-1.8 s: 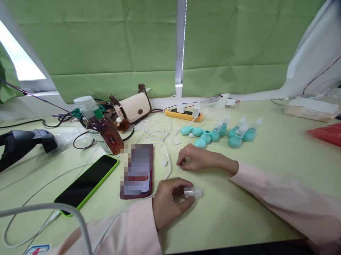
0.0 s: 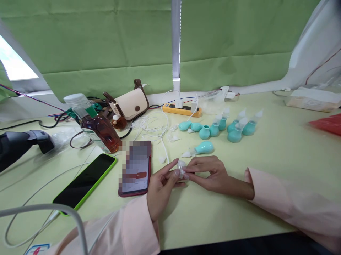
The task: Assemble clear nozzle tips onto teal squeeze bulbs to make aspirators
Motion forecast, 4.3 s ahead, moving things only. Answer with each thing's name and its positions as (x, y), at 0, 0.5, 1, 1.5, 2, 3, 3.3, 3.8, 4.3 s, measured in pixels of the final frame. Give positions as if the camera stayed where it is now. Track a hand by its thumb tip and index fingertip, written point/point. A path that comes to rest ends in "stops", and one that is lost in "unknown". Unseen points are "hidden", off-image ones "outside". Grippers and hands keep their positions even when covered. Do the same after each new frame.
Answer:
clear plastic connector tube: (181, 169) (182, 174) (185, 177) (187, 177) (184, 175) (183, 177) (182, 174) (175, 169) (175, 169)
left hand: (182, 170)/(178, 159) (181, 178)/(182, 164) (184, 184)/(188, 170) (184, 185)/(190, 170) (180, 171)/(188, 168) (180, 170)/(186, 169) (186, 178)/(185, 162) (181, 168)/(175, 163) (181, 170)/(176, 158)
right hand: (187, 176)/(182, 176) (187, 183)/(182, 163) (188, 186)/(185, 177) (187, 187)/(182, 179) (187, 172)/(187, 177) (185, 175)/(187, 180) (193, 161)/(191, 154) (201, 154)/(198, 150) (203, 141)/(206, 139)

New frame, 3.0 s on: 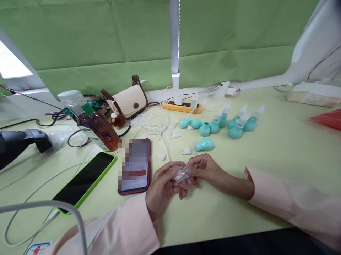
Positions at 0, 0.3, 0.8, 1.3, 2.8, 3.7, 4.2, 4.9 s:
teal squeeze bulb: (184, 123) (184, 123) (184, 123) (184, 123) (185, 138) (202, 171) (202, 178) (206, 186)
clear plastic connector tube: (183, 174) (182, 172) (175, 166) (175, 166) (177, 168) (182, 179) (187, 184) (189, 188)
left hand: (179, 167)/(185, 167) (186, 175)/(184, 159) (181, 166)/(174, 160) (180, 168)/(175, 156) (184, 170)/(182, 164) (189, 182)/(188, 182) (191, 191)/(190, 182) (193, 195)/(194, 183)
right hand: (185, 173)/(187, 177) (193, 158)/(191, 151) (201, 151)/(198, 147) (203, 138)/(206, 136) (188, 142)/(185, 133) (200, 182)/(193, 169) (196, 195)/(190, 178) (188, 169)/(192, 176)

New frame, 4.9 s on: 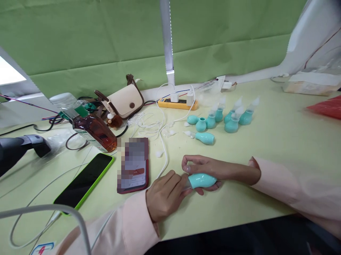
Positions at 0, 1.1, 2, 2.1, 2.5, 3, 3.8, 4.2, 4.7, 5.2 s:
teal squeeze bulb: (202, 181) (176, 174) (176, 173) (176, 173) (173, 172) (165, 176) (170, 183) stops
clear plastic connector tube: (186, 183) (175, 165) (176, 164) (176, 164) (175, 163) (175, 166) (184, 174) (182, 174) stops
translucent nozzle tip: (186, 124) (186, 124) (186, 124) (186, 124) (187, 130) (188, 140) (195, 169) (191, 169) (192, 170) (188, 168)
left hand: (190, 190)/(191, 179) (180, 174)/(179, 156) (182, 174)/(182, 164) (181, 174)/(182, 164) (180, 172)/(179, 164) (179, 171)/(178, 164) (185, 180)/(186, 169) (183, 180)/(185, 169) (187, 179)/(189, 178) (185, 178)/(187, 171)
right hand: (183, 165)/(189, 172) (194, 139)/(192, 134) (198, 130)/(195, 126) (198, 122)/(195, 119) (189, 122)/(185, 125) (190, 145)/(186, 139) (196, 175)/(191, 176) (192, 170)/(191, 176) (192, 174)/(187, 176) (190, 170)/(190, 177)

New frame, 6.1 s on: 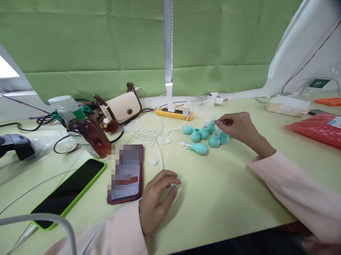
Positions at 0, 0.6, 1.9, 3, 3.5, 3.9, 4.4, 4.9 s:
translucent nozzle tip: (211, 146) (228, 126) stops
left hand: (176, 187)/(184, 186) (175, 188)/(184, 188) (176, 184)/(176, 175) (177, 181)/(175, 175) (178, 181)/(175, 176) (177, 181)/(175, 176) (177, 181)/(176, 178) (178, 183)/(176, 179)
right hand: (217, 122)/(220, 126) (165, 146)/(161, 137) (182, 152)/(181, 152) (182, 178)/(177, 176) (184, 178)/(179, 181) (180, 185)/(175, 177) (177, 183)/(175, 170) (178, 185)/(171, 177)

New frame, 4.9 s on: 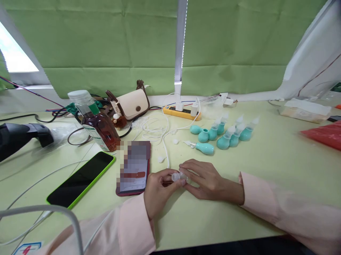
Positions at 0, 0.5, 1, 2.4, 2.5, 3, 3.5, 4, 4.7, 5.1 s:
teal squeeze bulb: (196, 130) (196, 130) hidden (192, 161) (195, 165) (198, 171) (197, 176) (195, 177) (172, 180) (173, 178)
clear plastic connector tube: (177, 177) (178, 179) (178, 180) (175, 174) (177, 173) (179, 177) (179, 183) (179, 185) (174, 175) (177, 168)
left hand: (185, 181)/(183, 177) (183, 183)/(181, 176) (184, 183)/(182, 178) (181, 176)/(182, 167) (182, 177)/(183, 168) (186, 181)/(183, 176) (186, 185)/(183, 181) (186, 189)/(185, 183) (178, 179)/(181, 168) (179, 177)/(180, 165)
right hand: (185, 183)/(178, 174) (180, 145)/(176, 140) (191, 139)/(186, 135) (200, 166)/(191, 152) (202, 168)/(192, 157) (198, 181)/(194, 169) (195, 185)/(192, 174) (193, 189)/(188, 175) (197, 148)/(194, 142) (178, 143)/(177, 140)

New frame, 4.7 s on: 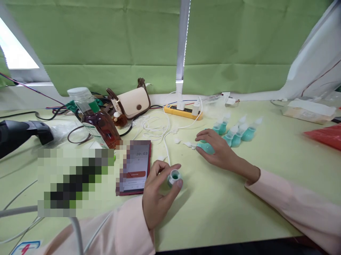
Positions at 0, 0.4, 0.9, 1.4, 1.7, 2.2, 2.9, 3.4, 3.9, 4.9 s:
teal squeeze bulb: (173, 180) (174, 178) (168, 184) (169, 188) (169, 188) (168, 191) (166, 183) (167, 185) (170, 183) (172, 188)
clear plastic connector tube: (175, 175) (178, 168) (179, 175) (183, 181) (182, 180) (180, 181) (175, 173) (178, 175) (185, 174) (188, 182)
translucent nozzle tip: (177, 141) (177, 140) (193, 170) (194, 177) (192, 175) (188, 176) (183, 167) (184, 168) (194, 165) (198, 176)
left hand: (179, 180)/(182, 168) (180, 177)/(182, 165) (184, 180)/(181, 175) (186, 187)/(187, 181) (185, 186)/(187, 179) (183, 186)/(185, 176) (182, 178)/(178, 184) (182, 182)/(177, 172) (185, 186)/(179, 175) (183, 190)/(182, 179)
right hand: (198, 148)/(195, 142) (179, 142)/(178, 139) (197, 175)/(190, 170) (200, 182)/(197, 184) (197, 178)/(199, 183) (194, 182)/(192, 185) (186, 168)/(193, 177) (189, 167)/(193, 179) (200, 168)/(184, 164) (203, 186)/(192, 182)

